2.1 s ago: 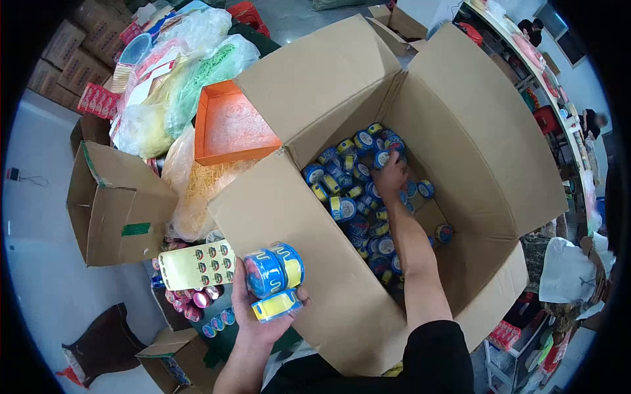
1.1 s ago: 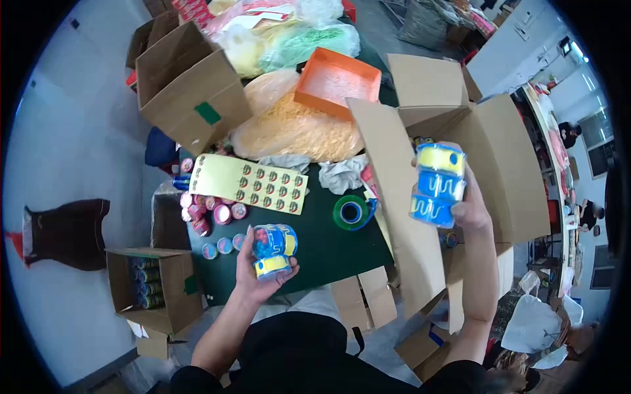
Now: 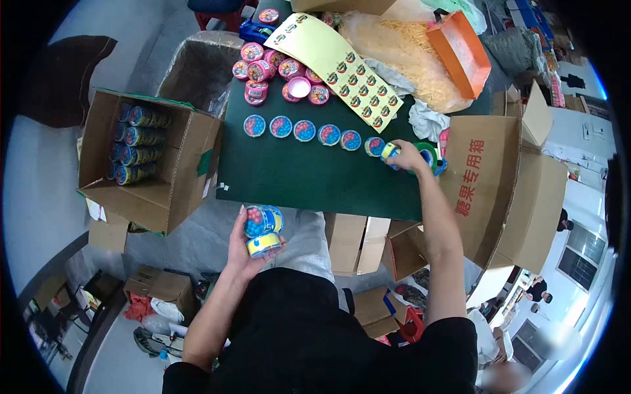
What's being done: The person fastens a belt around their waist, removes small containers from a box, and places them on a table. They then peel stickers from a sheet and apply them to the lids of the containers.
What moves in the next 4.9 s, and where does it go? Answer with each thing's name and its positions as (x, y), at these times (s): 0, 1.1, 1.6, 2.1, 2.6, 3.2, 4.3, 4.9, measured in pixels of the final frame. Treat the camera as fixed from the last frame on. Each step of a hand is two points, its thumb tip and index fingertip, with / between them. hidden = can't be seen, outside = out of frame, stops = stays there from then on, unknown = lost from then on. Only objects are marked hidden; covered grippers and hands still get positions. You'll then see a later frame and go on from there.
blue candy tub: (396, 161) (404, 174) (379, 181) (383, 171) stops
blue candy tub: (263, 245) (285, 249) (283, 250) (287, 246) (318, 229) (368, 173) (369, 162) (369, 162)
blue candy tub: (257, 221) (284, 225) (283, 226) (286, 224) (316, 207) (281, 216) (332, 188) (344, 161)
blue candy tub: (273, 219) (296, 226) (294, 228) (297, 226) (291, 225) (285, 223) (294, 198) (317, 161)
left hand: (239, 208)/(269, 215) (274, 211)/(295, 222) (276, 212)/(292, 225) (279, 209)/(298, 221) (308, 194)/(325, 209) (275, 203)/(289, 214) (291, 197)/(295, 199) (314, 163)/(305, 155)
right hand: (386, 163)/(391, 143) (393, 177)/(411, 162) (386, 169)/(394, 180) (381, 172)/(398, 176) (324, 243)/(338, 218) (352, 187)/(363, 170) (332, 203)/(335, 177) (352, 177)/(344, 159)

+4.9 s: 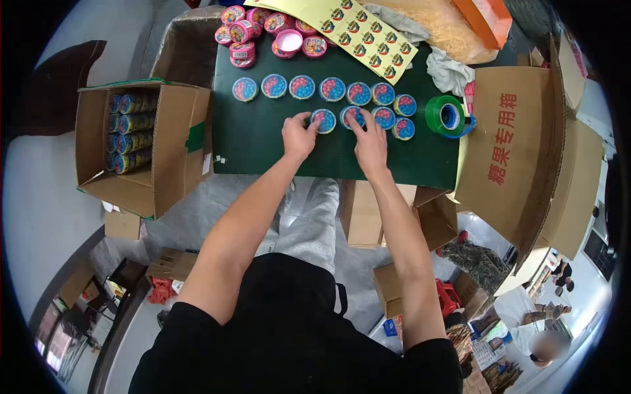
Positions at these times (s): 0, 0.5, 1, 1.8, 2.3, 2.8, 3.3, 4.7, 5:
left hand: (317, 124)/(308, 115) (330, 129)/(315, 110) (333, 151)/(351, 122) (343, 155)/(357, 123) (387, 118)/(397, 97) (413, 124)/(424, 106) (451, 135)/(445, 110) (451, 115)/(454, 100) (447, 113)/(450, 106)
right hand: (363, 136)/(351, 116) (380, 153)/(402, 139) (381, 143)/(382, 124) (424, 157)/(441, 139) (597, 211)/(601, 202) (560, 160)/(559, 159) (515, 170)/(519, 162) (514, 138)/(526, 147) (511, 139)/(527, 142)

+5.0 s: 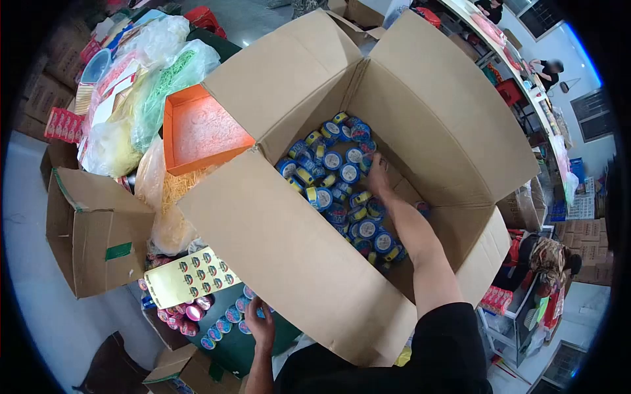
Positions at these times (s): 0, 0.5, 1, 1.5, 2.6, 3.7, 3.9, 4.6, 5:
blue candy tub: hidden (381, 154) (264, 353) (245, 369) (241, 328) stops
blue candy tub: hidden hidden (265, 375) (238, 384) (241, 355) (230, 339) stops
blue candy tub: hidden hidden (265, 384) (245, 391) (248, 375) (220, 351) stops
large cardboard box flap: (296, 254) (296, 254) (296, 254) (296, 254) (296, 254) (296, 254) (296, 254) (328, 255) (323, 247)
left hand: (264, 303)/(260, 297) (255, 305)/(250, 298) outside/(248, 378) outside (230, 385)/(236, 379) (241, 361)/(227, 354) (242, 360)/(224, 353) (362, 236)/(355, 235) (357, 237)/(353, 235)
right hand: (358, 179)/(374, 153) (365, 165)/(387, 152) outside outside (226, 373)/(230, 366) outside (438, 382)/(437, 377) (374, 203)/(378, 190) (364, 177)/(370, 163)

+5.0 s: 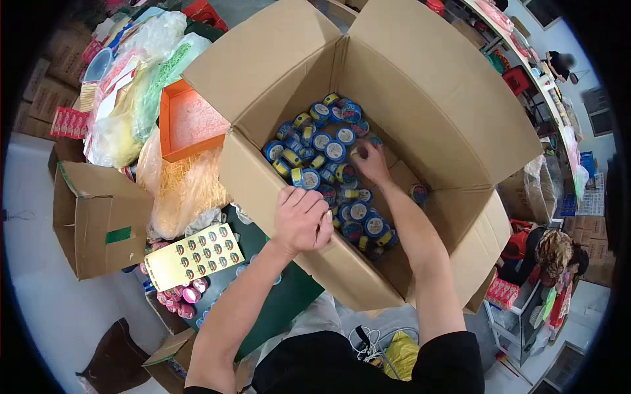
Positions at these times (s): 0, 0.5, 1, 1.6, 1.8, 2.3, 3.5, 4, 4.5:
blue candy tub: hidden hidden hidden (225, 330) (237, 346) (231, 348) (228, 347) (234, 338) (234, 338)
blue candy tub: hidden (350, 132) (346, 124) (212, 345) (239, 342) (236, 346) (239, 340) (244, 331) (244, 331)
large cardboard box flap: (296, 225) (289, 219) (279, 224) (275, 269) stops
left hand: (328, 215)/(324, 212) (328, 214)/(323, 212) (326, 212)/(322, 207) (198, 347)/(213, 342) (221, 359)/(226, 350) (233, 362)/(219, 355) (243, 360)/(214, 353) (249, 353)/(237, 348) (249, 303)/(237, 275)
right hand: (353, 157)/(360, 143) (338, 142)/(356, 125) (331, 130)/(356, 118) (212, 351)/(209, 328) (235, 345)/(237, 332) (242, 353)/(230, 340) (241, 342)/(242, 337) (238, 353)/(232, 343) (377, 161)/(391, 142)

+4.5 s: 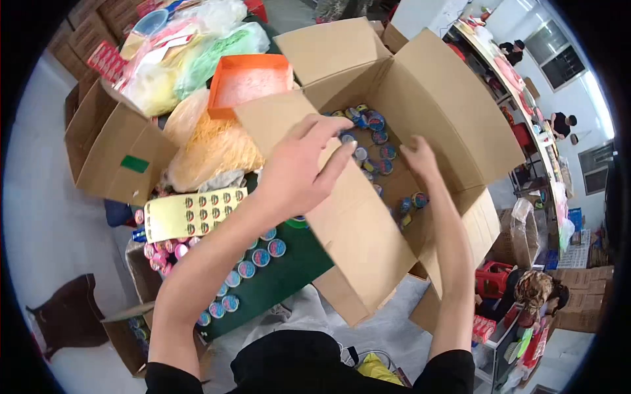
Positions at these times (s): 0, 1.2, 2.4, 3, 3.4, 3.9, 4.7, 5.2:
blue candy tub: hidden hidden (396, 139) (264, 299) (246, 296) stops
blue candy tub: hidden hidden (405, 136) (264, 296) (250, 297) (268, 291) (259, 283) (259, 283)
blue candy tub: hidden (388, 133) (414, 134) (264, 293) (250, 297) (265, 290) (286, 269) (273, 271)
blue candy tub: hidden (378, 123) (394, 115) (174, 303) (214, 372) (220, 363) (233, 366) (239, 361)
blue candy tub: hidden hidden hidden (178, 320) (218, 378) (225, 370) (238, 373) (243, 369)
large cardboard box flap: (330, 197) (270, 198) (311, 215) (333, 206) stops
left hand: (348, 151)/(346, 128) (372, 124)/(379, 114) (387, 124)/(389, 108) (172, 308)/(173, 296) (212, 371)/(213, 369) (221, 363)/(222, 359) (233, 364)/(233, 362) (237, 360)/(234, 355)
right hand: (402, 145)/(412, 137) (378, 137)/(394, 129) (397, 140)/(417, 128) (261, 324)/(259, 281) (239, 309)/(249, 294) (260, 299)/(271, 287) (281, 278)/(288, 259) (282, 285)/(287, 267)

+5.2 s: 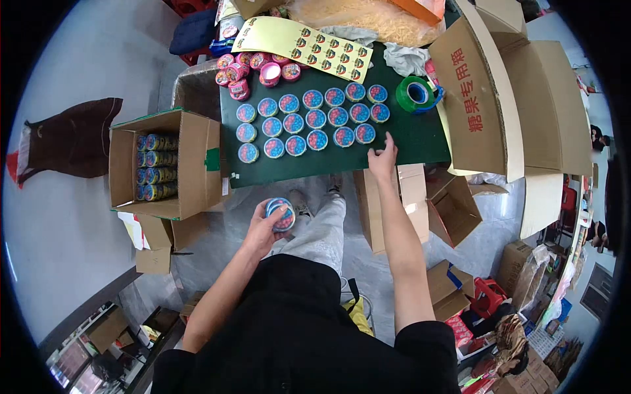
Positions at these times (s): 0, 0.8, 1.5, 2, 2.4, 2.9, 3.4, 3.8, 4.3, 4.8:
blue candy tub: (279, 212) (394, 141) (385, 133) (385, 133) hidden hidden hidden hidden hidden hidden
blue candy tub: (284, 222) (321, 180) (250, 176) (253, 173) (253, 173) hidden hidden hidden hidden hidden
stack of blue candy tubs: hidden hidden hidden hidden hidden (496, 70) (487, 60) (520, 41) (519, 40) (519, 32)
pair of blue candy tubs: hidden hidden hidden hidden hidden hidden hidden hidden (488, 83) (495, 61)
large cardboard box flap: (506, 89) (506, 89) (506, 89) (506, 89) (505, 67) (494, 49) (500, 46) (513, 44) (515, 38) (523, 30)
left hand: (282, 207)/(275, 202) (307, 170)/(325, 179) (246, 172)/(244, 176) (300, 113)/(305, 121) (516, 75)/(518, 64) (514, 56)/(508, 50) (512, 55)/(508, 50) (520, 29)/(515, 40) (520, 29)/(515, 37) (516, 19)/(521, 32)
right hand: (372, 149)/(387, 133) (391, 131)/(396, 146) (389, 177)/(389, 176) (588, 162)/(581, 157) (506, 118)/(510, 119) (491, 68)/(501, 72) (478, 59)/(494, 58) (519, 49)/(521, 35) (486, 77)/(492, 80) (481, 66)/(483, 71)

